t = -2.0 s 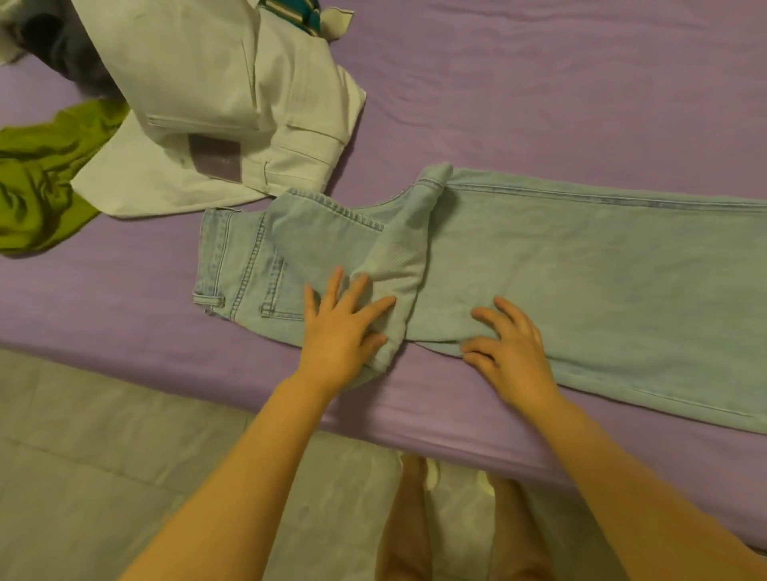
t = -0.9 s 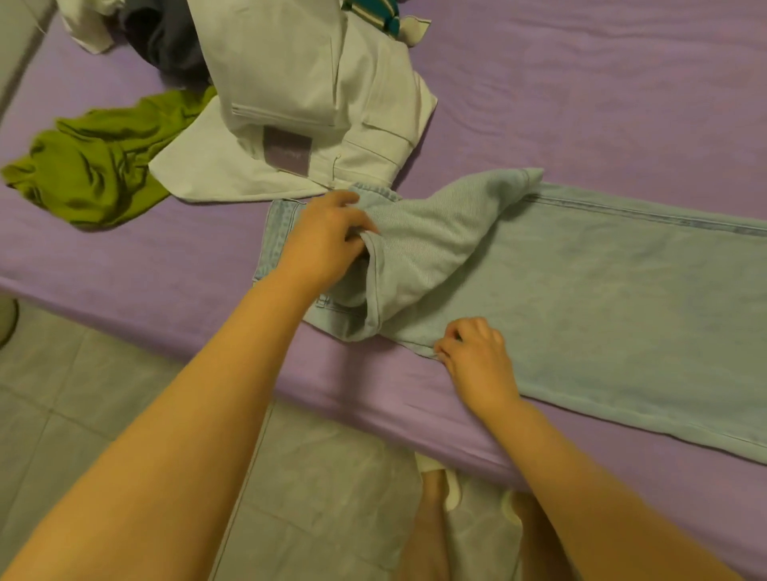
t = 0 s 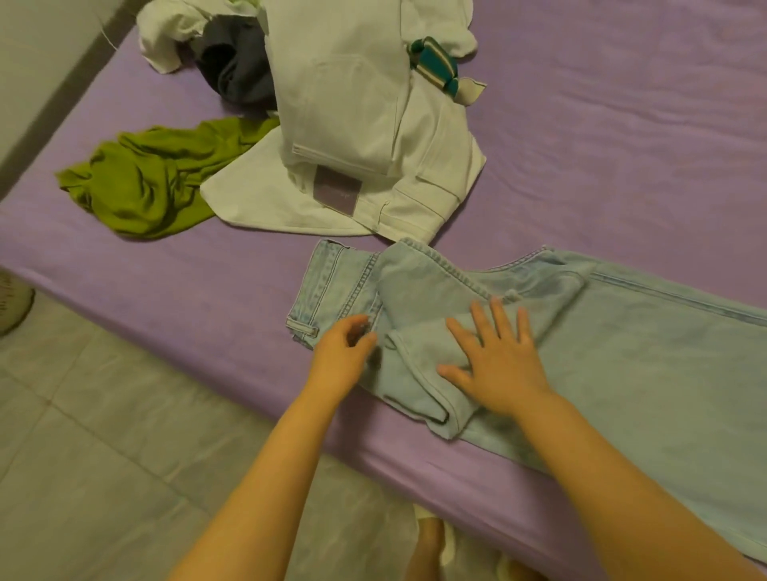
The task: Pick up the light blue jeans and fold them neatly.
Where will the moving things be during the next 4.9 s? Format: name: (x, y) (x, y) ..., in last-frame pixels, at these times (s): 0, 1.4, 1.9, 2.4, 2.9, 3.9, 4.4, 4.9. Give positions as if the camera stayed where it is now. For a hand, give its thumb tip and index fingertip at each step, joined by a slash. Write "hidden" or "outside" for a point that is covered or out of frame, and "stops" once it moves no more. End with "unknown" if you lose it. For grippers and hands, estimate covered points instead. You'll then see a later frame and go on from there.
light blue jeans: (569, 365) (691, 437) (657, 390) (624, 386) (567, 395) (555, 370) (570, 370) (584, 374)
left hand: (375, 334)/(368, 316) outside outside outside (639, 282)/(618, 273) (701, 323)/(713, 291) outside outside/(752, 377)
right hand: (437, 360)/(449, 308) outside outside outside (719, 323)/(705, 308) outside outside outside

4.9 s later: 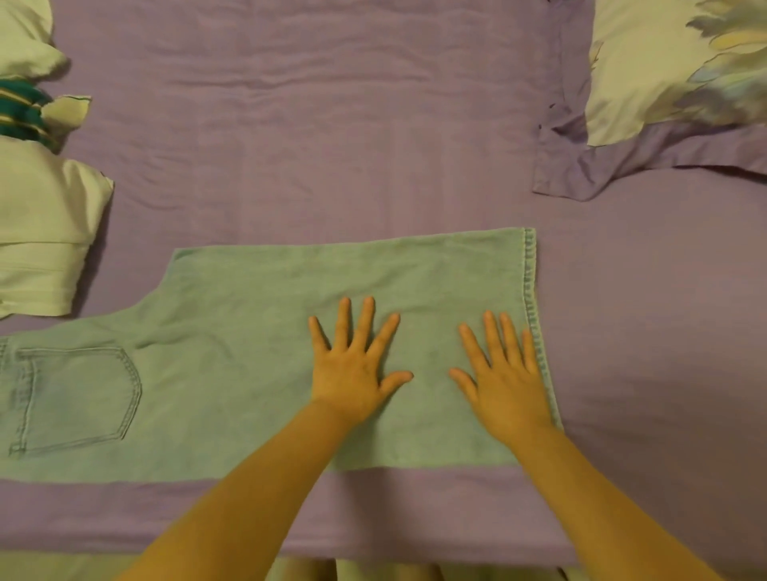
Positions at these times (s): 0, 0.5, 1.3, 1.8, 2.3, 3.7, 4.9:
light blue jeans: (264, 365) (269, 358) (269, 358) (260, 356) (334, 358) (376, 360) (384, 373)
left hand: (410, 370)/(389, 309) (332, 429)/(293, 382) outside outside (4, 364)/(77, 348) (221, 382)/(218, 343) (218, 336)/(280, 302)
right hand: (454, 362)/(470, 330) (427, 421)/(444, 367) (70, 436)/(73, 355) (14, 407)/(44, 333) (95, 360)/(126, 268) (242, 377)/(265, 330) (268, 356)/(277, 274)

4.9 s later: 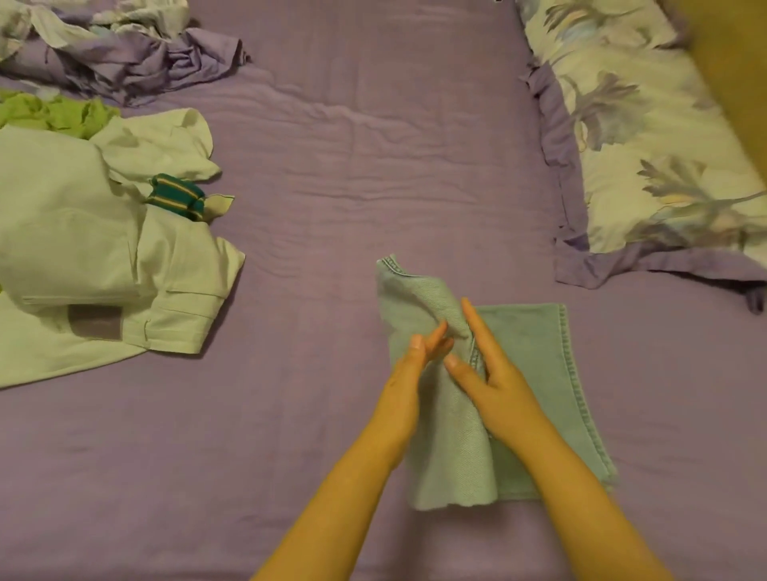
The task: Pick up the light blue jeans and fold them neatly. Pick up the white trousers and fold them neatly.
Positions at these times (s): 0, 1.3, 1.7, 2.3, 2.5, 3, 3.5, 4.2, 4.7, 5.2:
light blue jeans: (485, 395) (502, 398) (499, 320) (487, 206) (480, 192) (488, 193) stops
left hand: (422, 342)/(451, 326) (451, 368)/(428, 370) (443, 284)/(431, 272) (436, 192)/(431, 164) (433, 180)/(431, 155) (462, 218)/(454, 192) (434, 248)/(427, 232) (270, 335)/(254, 346) outside outside
right hand: (445, 360)/(464, 305) (559, 388)/(571, 380) (568, 312)/(577, 293) (548, 195)/(552, 177) (535, 182)/(539, 167) (503, 196)/(509, 198) (477, 263)/(490, 244) (310, 306)/(325, 293) (15, 284)/(58, 252) outside/(6, 203)

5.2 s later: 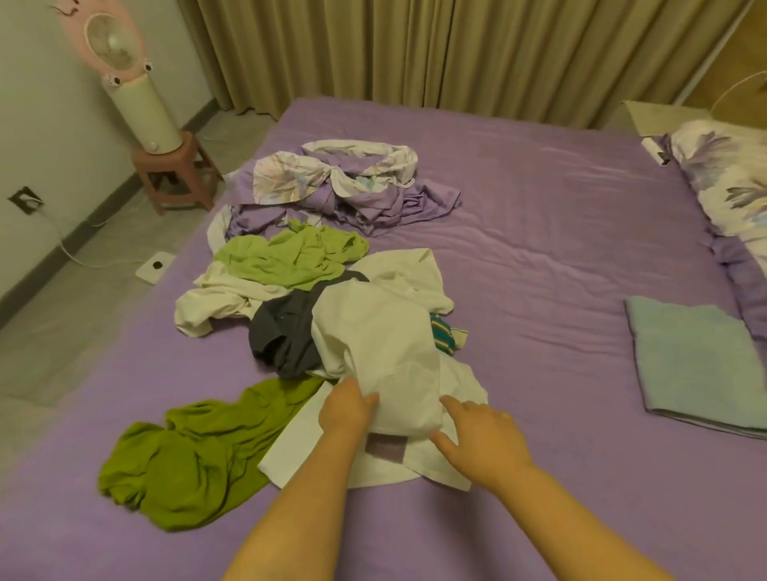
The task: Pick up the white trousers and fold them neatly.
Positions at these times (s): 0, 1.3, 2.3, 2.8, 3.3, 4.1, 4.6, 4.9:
white trousers: (383, 377) (511, 411) (742, 405) (623, 431) (484, 506) (478, 492) stops
left hand: (374, 391)/(357, 389) (710, 329)/(687, 321) outside outside (471, 547)/(450, 565) (536, 496)/(505, 482) (558, 561)/(558, 559) (540, 550)/(540, 533)
right hand: (429, 422)/(438, 386) (757, 293)/outside outside outside (606, 547)/(585, 513) (590, 463)/(585, 471) (610, 534)/(631, 491) (622, 525)/(638, 486)

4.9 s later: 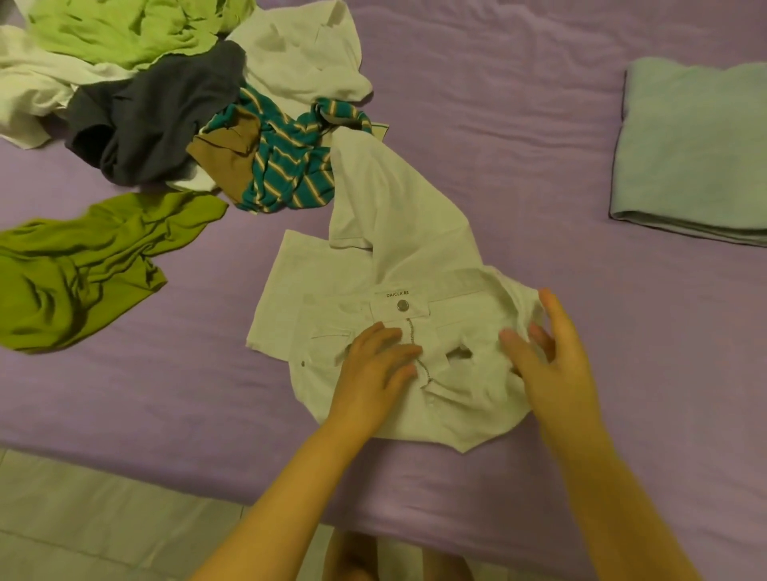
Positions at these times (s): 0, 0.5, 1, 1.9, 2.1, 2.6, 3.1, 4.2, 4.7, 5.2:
left hand: (411, 361)/(419, 346) (415, 360)/(405, 322) (437, 376)/(438, 369) (433, 356)/(434, 356) (429, 345)/(431, 341) (428, 349)/(432, 353) (421, 343)/(422, 341) (423, 350)/(423, 353) (409, 310)/(400, 300) (405, 313)/(395, 310)
right hand: (500, 327)/(540, 282) (453, 317)/(468, 278) (458, 353)/(470, 331) (429, 377)/(444, 333) (430, 376)/(451, 334) (434, 342)/(449, 307) (431, 356)/(449, 327) (428, 367)/(449, 330) (428, 362)/(444, 331) (410, 311)/(403, 296)

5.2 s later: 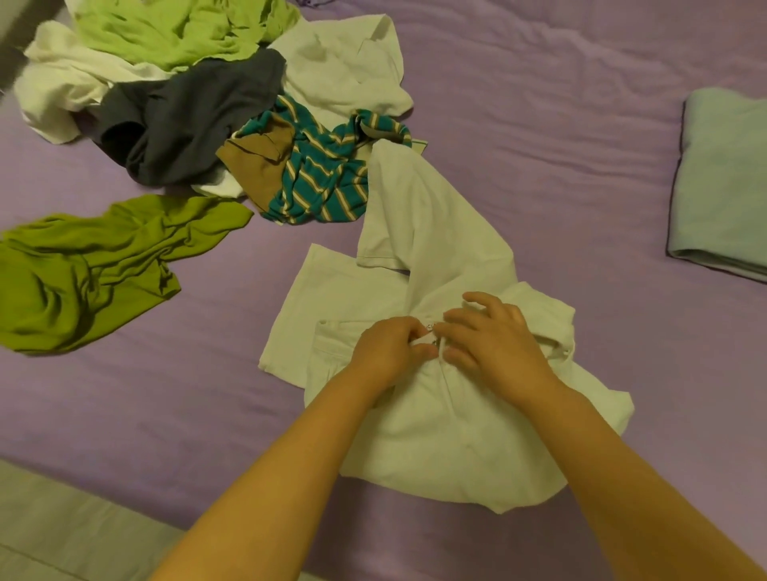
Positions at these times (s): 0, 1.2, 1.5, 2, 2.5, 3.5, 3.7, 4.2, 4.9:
white trousers: (437, 353) (514, 467) hidden hidden outside (464, 466) (498, 456) hidden hidden
left hand: (438, 345)/(426, 340) (676, 292)/(622, 344) unknown
right hand: (445, 343)/(437, 326) (673, 391)/(647, 381) unknown

